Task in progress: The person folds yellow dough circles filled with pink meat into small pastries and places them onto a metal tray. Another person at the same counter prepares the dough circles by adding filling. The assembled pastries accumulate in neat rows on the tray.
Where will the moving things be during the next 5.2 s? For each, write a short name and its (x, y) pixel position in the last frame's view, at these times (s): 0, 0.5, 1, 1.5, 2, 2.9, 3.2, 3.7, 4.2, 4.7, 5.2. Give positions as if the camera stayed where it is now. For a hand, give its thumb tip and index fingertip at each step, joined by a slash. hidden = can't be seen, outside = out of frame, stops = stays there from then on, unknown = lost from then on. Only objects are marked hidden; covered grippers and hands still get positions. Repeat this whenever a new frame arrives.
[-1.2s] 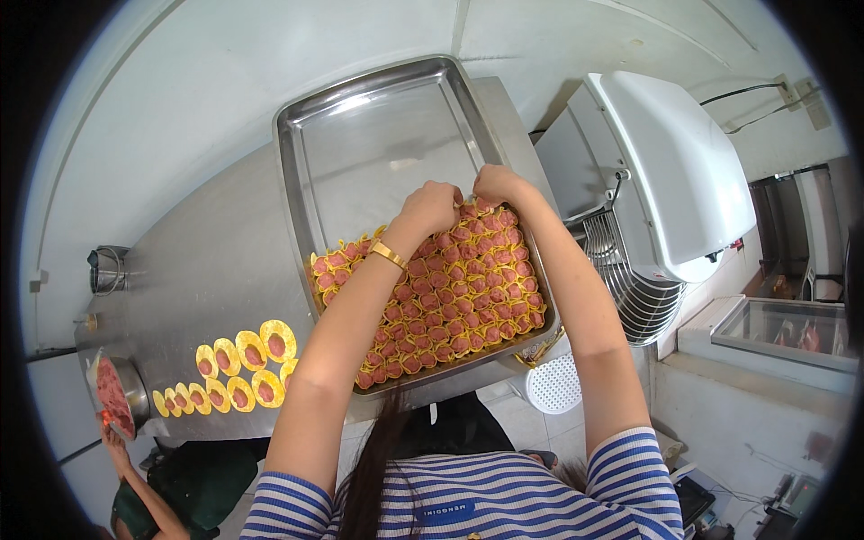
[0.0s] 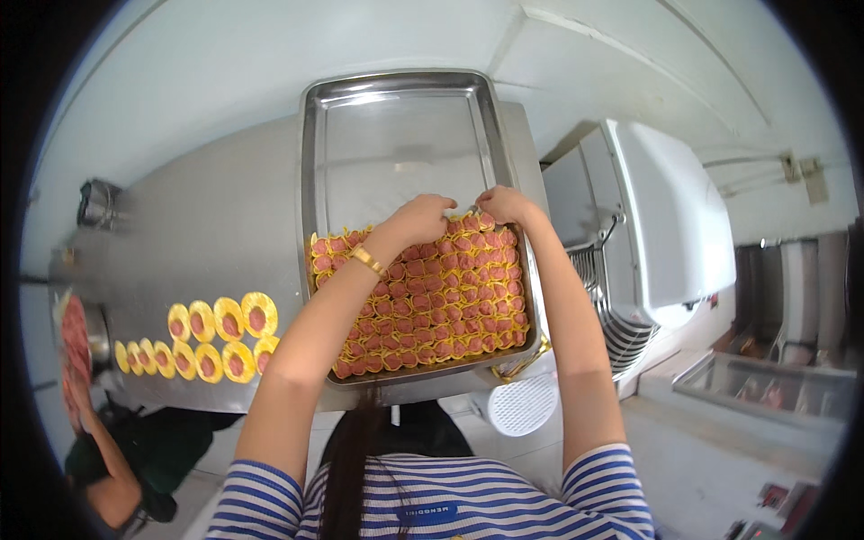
yellow dough circle with pink meat filling: (259, 315) (259, 315) (259, 315) (259, 315) (259, 315) (280, 309) (275, 302) (307, 361) (377, 405) (334, 390) (329, 382)
left hand: (440, 218)/(453, 207) (459, 223)/(472, 215) (362, 278)/(379, 263) (248, 365)/(249, 353) (261, 359)/(261, 351) (267, 319)/(273, 310) (254, 330)/(256, 317) (286, 357)/(294, 342) (351, 395)/(359, 384) (319, 385)/(322, 376) (309, 380)/(313, 372)
right hand: (480, 211)/(478, 206) (495, 213)/(489, 211) (490, 213)/(494, 215) (487, 182)/(480, 174) (295, 300)/(298, 293) (294, 298)/(300, 292) (283, 288)/(286, 280) (326, 341)/(319, 332) (386, 394)/(380, 386) (354, 378)/(350, 372) (488, 378)/(510, 374)

